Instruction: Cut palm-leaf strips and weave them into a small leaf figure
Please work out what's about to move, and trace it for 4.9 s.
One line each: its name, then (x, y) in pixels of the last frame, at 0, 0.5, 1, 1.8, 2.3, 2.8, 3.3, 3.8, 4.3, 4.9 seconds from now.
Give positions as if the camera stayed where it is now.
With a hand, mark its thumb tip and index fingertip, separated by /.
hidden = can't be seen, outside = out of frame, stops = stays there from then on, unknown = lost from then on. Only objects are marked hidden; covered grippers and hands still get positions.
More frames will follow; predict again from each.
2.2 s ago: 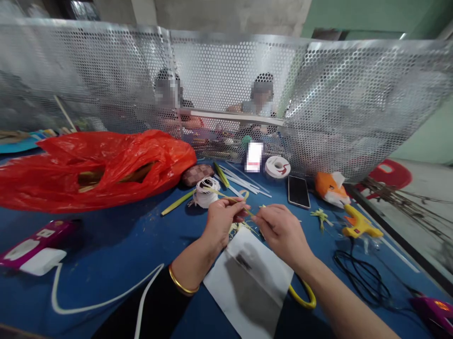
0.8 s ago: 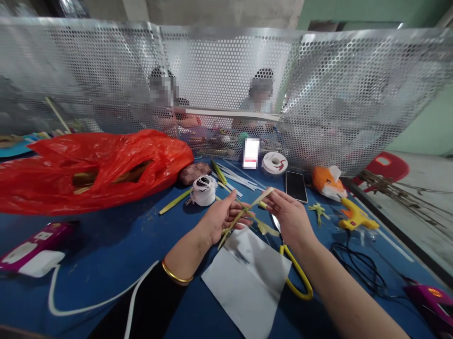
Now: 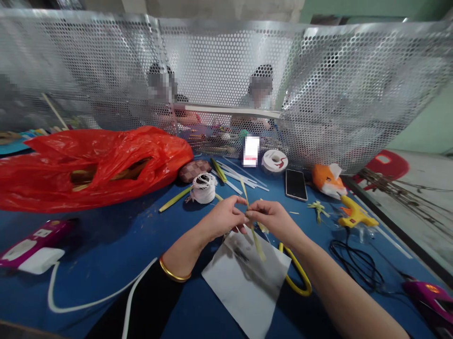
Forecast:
woven palm-leaf strip figure: (250, 216) (253, 204) (249, 204) (238, 194) (247, 205) (251, 212) (235, 198) (237, 202) (244, 209) (248, 206)
left hand: (250, 221)/(250, 206) (255, 207)/(251, 202) (249, 204)/(252, 202) (242, 197)/(241, 195) (251, 204)/(253, 207) (255, 214)/(255, 222) (235, 192)/(239, 196) (240, 197)/(244, 198) (250, 204)/(252, 207) (248, 201)/(250, 205)
right hand: (246, 213)/(250, 220) (253, 198)/(257, 208) (250, 202)/(252, 211) (244, 209)/(244, 223) (264, 196)/(261, 194) (255, 206)/(256, 212) (241, 225)/(239, 229) (235, 230)/(226, 228) (250, 216)/(244, 218) (255, 200)/(258, 205)

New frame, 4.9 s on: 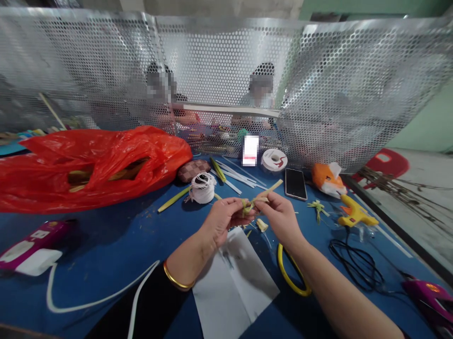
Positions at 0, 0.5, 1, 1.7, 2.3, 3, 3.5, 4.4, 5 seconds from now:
woven palm-leaf strip figure: (247, 206) (244, 204) (247, 207) (247, 210) (251, 214) (246, 210) stops
left hand: (247, 200)/(249, 204) (244, 196)/(252, 201) (249, 199)/(257, 206) (254, 204)/(255, 213) (260, 212)/(262, 220) (253, 205)/(254, 211) (251, 208)/(255, 212) (255, 206)/(259, 214) (253, 202)/(257, 213)
right hand: (254, 200)/(257, 205) (256, 196)/(259, 205) (250, 202)/(253, 209) (255, 203)/(259, 208) (259, 197)/(259, 193) (255, 200)/(256, 198) (258, 208)/(260, 213) (255, 208)/(257, 214) (255, 205)/(256, 205)

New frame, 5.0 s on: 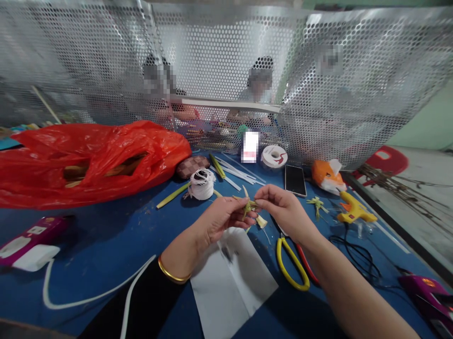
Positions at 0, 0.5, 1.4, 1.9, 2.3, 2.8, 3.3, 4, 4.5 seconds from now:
woven palm-leaf strip figure: (249, 205) (247, 202) (251, 210) (256, 216) (244, 200) (243, 199) (242, 198) (254, 215) (255, 223)
left hand: (252, 198)/(256, 209) (246, 196)/(251, 204) (253, 200)/(258, 212) (260, 208)/(262, 224) (244, 194)/(253, 200) (254, 204)/(249, 201) (249, 204)/(247, 202) (264, 225)/(262, 233) (273, 236)/(276, 244)
right hand: (254, 201)/(255, 201) (255, 200)/(256, 195) (252, 196)/(252, 204) (252, 196)/(258, 204) (251, 194)/(248, 203) (253, 202)/(254, 209) (261, 200)/(262, 208) (249, 210)/(249, 212) (244, 214)/(249, 219)

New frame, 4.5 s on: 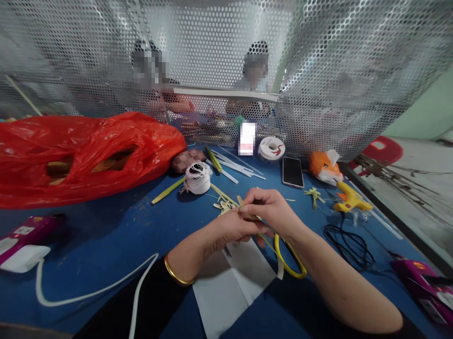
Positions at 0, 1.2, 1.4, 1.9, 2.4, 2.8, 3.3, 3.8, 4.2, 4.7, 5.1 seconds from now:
woven palm-leaf strip figure: (252, 216) (243, 194) (235, 185) (238, 187) (237, 186) (241, 189) (239, 190) (238, 188) (238, 190) (241, 194) (246, 200)
left hand: (271, 228)/(273, 236) (244, 186)/(247, 193) (238, 181)/(242, 186) (246, 189)/(245, 186) (245, 185)/(246, 184) (248, 189)/(247, 186) (246, 191)/(245, 189) (236, 177)/(243, 187) (248, 191)/(245, 194) (246, 194)/(245, 195) (250, 192)/(252, 202)
right hand: (241, 207)/(247, 211) (261, 183)/(260, 186) (236, 202)/(239, 213) (237, 205)/(240, 223) (244, 205)/(244, 219) (236, 218)/(235, 232) (232, 222)/(232, 236) (249, 221)/(242, 219) (247, 193)/(251, 204) (253, 195)/(260, 208) (255, 186)/(253, 197)

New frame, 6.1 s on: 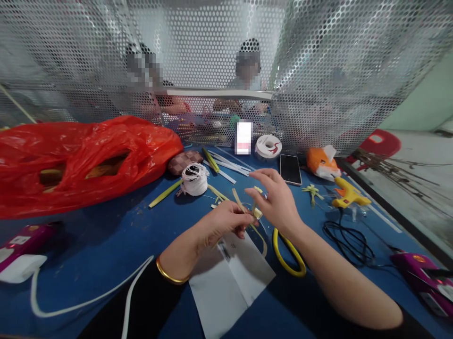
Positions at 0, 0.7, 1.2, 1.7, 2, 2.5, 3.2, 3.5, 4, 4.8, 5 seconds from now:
woven palm-leaf strip figure: (251, 216) (247, 210) (244, 210) (242, 197) (237, 192) (237, 192) (245, 199) (248, 203) (235, 190) stops
left hand: (256, 220)/(258, 224) (261, 224)/(253, 230) (262, 228)/(255, 232) (244, 190)/(249, 198) (241, 189)/(243, 193) (242, 189)/(244, 198) (251, 202)/(251, 207) (252, 208)/(252, 212) (237, 185)/(244, 188) (243, 193)/(243, 185) (242, 193)/(242, 185)
right hand: (248, 189)/(246, 184) (243, 198)/(245, 204) (240, 199)/(240, 204) (250, 184)/(253, 196) (243, 197)/(251, 208) (246, 193)/(252, 205) (248, 193)/(249, 199) (246, 195)/(249, 202) (261, 178)/(260, 188) (237, 203)/(244, 216) (237, 204)/(246, 216)

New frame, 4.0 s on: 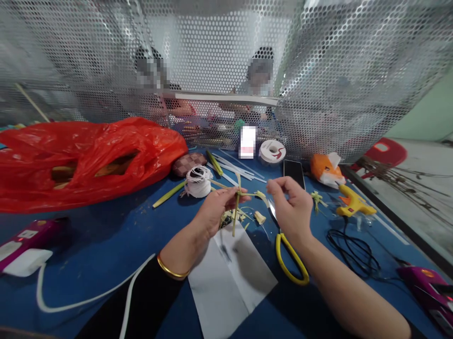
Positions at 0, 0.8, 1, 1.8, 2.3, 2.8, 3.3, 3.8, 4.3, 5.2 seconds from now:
woven palm-leaf strip figure: (239, 193) (239, 193) (241, 192) (238, 190) (240, 195) (239, 196) (248, 200) (252, 212) (252, 213) (216, 179)
white paper sheet: (231, 273) (231, 273) (231, 273) (231, 273) (231, 273) (231, 273) (231, 273) (220, 293) (208, 304) (206, 300)
left hand: (241, 189)/(248, 192) (247, 197)/(247, 189) (246, 197)/(246, 189) (239, 195)/(246, 187) (246, 196)/(248, 198) (245, 196)/(247, 197) (253, 200)/(254, 206) (258, 214)/(259, 219) (259, 217)/(260, 223) (216, 174)/(219, 176)
right hand: (266, 183)/(264, 192) (241, 207)/(247, 220) (241, 207)/(249, 220) (242, 196)/(244, 208) (254, 191)/(256, 199) (252, 192)/(254, 202) (252, 191)/(253, 200) (258, 187)/(262, 202) (246, 200)/(252, 207) (237, 224)/(243, 224)

